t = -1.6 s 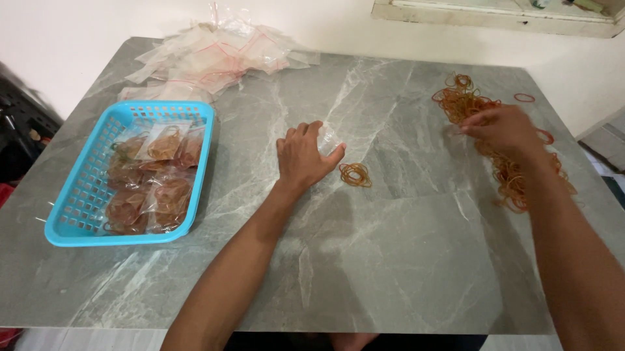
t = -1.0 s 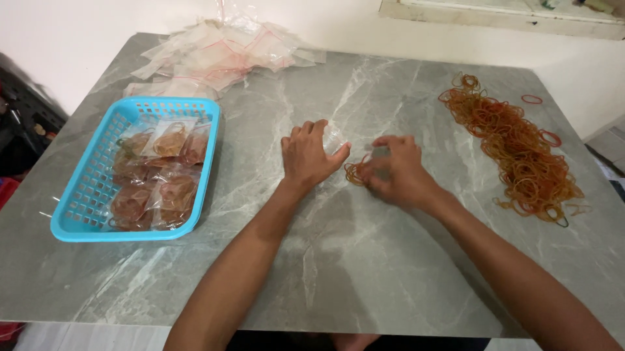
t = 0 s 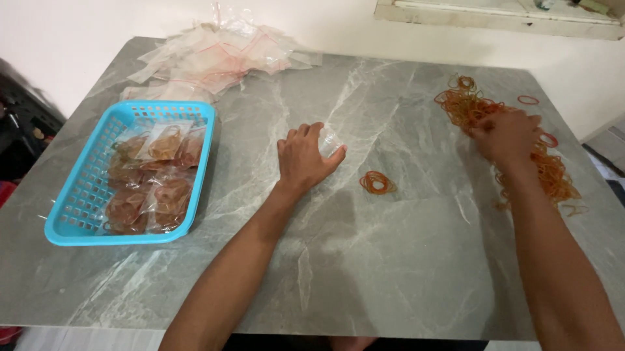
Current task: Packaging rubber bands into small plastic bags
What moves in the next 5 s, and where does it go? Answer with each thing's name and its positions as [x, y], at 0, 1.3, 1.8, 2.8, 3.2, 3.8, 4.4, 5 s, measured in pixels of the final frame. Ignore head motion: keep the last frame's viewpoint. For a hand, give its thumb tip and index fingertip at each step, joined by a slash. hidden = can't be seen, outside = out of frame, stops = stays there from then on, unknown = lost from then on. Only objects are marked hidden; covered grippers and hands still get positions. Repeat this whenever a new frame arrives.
small clear plastic bag: [328, 140] [328, 140] [328, 140] [328, 140] [328, 140] [335, 147] [349, 153] [358, 162]
red rubber band: hidden [450, 148] [450, 148] [440, 148] [402, 145] [375, 177] [375, 145] [373, 155]
left hand: [343, 148]/[322, 127] [346, 148]/[324, 127] [349, 153]/[326, 129] [346, 150]/[324, 129] [348, 153]/[327, 128] [351, 156]/[334, 128] [366, 167]/[363, 134] [365, 164]/[377, 147]
right hand: [470, 129]/[476, 126] [502, 121]/[505, 131] [432, 144]/[425, 139] [433, 159]/[440, 159] [412, 149]/[416, 147] [385, 183]/[387, 178] [391, 151]/[399, 145] [388, 167]/[391, 161]

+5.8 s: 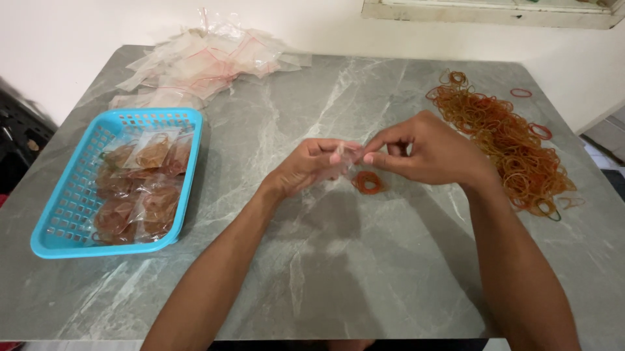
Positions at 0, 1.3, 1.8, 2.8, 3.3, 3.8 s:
small clear plastic bag: [342, 164] [343, 164] [341, 169] [337, 178] [344, 177] [351, 177]
red rubber band: [355, 156] [372, 130] [354, 150] [346, 170] hidden hidden
left hand: [344, 153]/[361, 143] [340, 146]/[364, 151] [339, 145]/[367, 151] [343, 149]/[362, 165] [355, 154]/[364, 170] [355, 173]/[362, 174]
right hand: [369, 161]/[363, 161] [386, 125]/[382, 116] [366, 145]/[362, 139] [360, 175]/[359, 178] [361, 193]/[361, 193] [368, 190]/[361, 193]

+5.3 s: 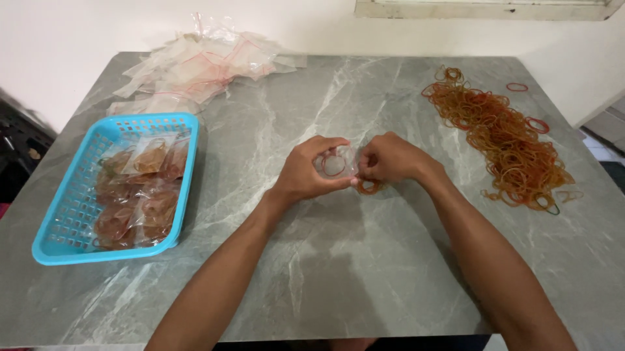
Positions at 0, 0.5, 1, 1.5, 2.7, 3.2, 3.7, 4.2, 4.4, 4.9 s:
small clear plastic bag: [337, 163] [342, 159] [351, 169] [346, 171] [335, 160] [346, 174] stops
red rubber band: [365, 175] [375, 128] [360, 154] [353, 163] hidden hidden hidden hidden hidden hidden
yellow-green rubber band: hidden hidden hidden hidden [371, 174] [390, 139] [358, 152] [358, 148] [366, 143] [360, 150]
left hand: [356, 186]/[350, 142] [363, 180]/[354, 136] [353, 183]/[364, 152] [348, 181]/[366, 151] [335, 162]/[351, 142] [343, 176]/[367, 166] [343, 183]/[367, 164] stops
right hand: [362, 173]/[367, 175] [385, 128]/[387, 123] [371, 151]/[370, 146] [364, 157]/[362, 152] [374, 174]/[380, 174] [389, 129]/[392, 129] [368, 152]/[367, 150] [373, 147]/[372, 144] [380, 142]/[379, 139] [373, 149]/[371, 144]

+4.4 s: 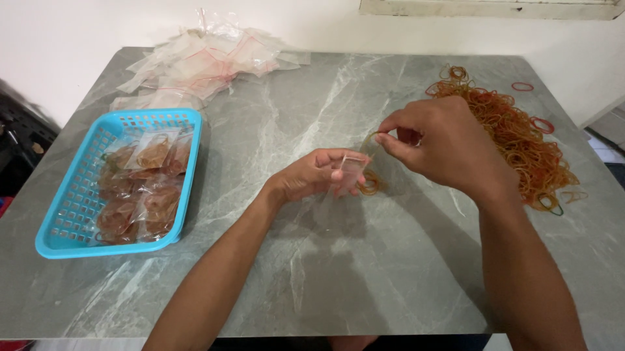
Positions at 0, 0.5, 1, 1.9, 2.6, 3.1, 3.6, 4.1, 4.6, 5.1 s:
small clear plastic bag: [349, 173] [350, 175] [350, 179] [343, 172] [329, 165] [345, 173] [349, 179] [351, 175] [348, 176] [358, 174]
yellow rubber band: hidden hidden hidden hidden [378, 174] [382, 133] [359, 157] [378, 151] [381, 144] [373, 152]
left hand: [342, 176]/[367, 157] [344, 180]/[369, 160] [342, 189]/[370, 161] [334, 175]/[366, 153] [312, 148]/[355, 140] [342, 163]/[366, 163] [353, 170]/[369, 175] [352, 165]/[369, 170] [343, 161]/[368, 166] [353, 164]/[377, 164]
right hand: [384, 141]/[382, 137] [377, 147]/[375, 143] [377, 143]/[375, 143] [381, 148]/[377, 142] [380, 170]/[384, 170] [396, 143]/[398, 136] [368, 171]/[376, 167] [394, 151]/[395, 147] [394, 142]/[395, 141] [389, 148]/[384, 146]

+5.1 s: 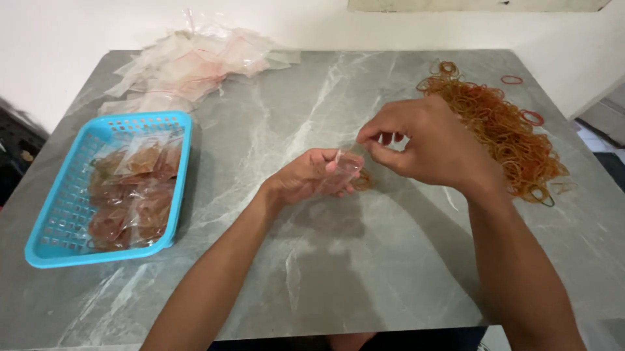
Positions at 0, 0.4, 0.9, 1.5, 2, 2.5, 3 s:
small clear plastic bag: [340, 172] [331, 170] [325, 170] [321, 165] [329, 170] [319, 157] [320, 158]
yellow rubber band: [352, 150] [334, 156] [331, 154] [327, 151] hidden hidden hidden
left hand: [335, 162]/[359, 161] [326, 162]/[353, 150] [319, 155]/[346, 161] [314, 145]/[337, 157] [332, 167]/[341, 168] [304, 139]/[339, 144] [310, 129]/[341, 149]
right hand: [367, 145]/[362, 144] [353, 163]/[343, 158] [339, 148]/[331, 147] [332, 139]/[341, 158] [329, 149]/[328, 182] [362, 146]/[364, 146] [370, 166]/[376, 161]

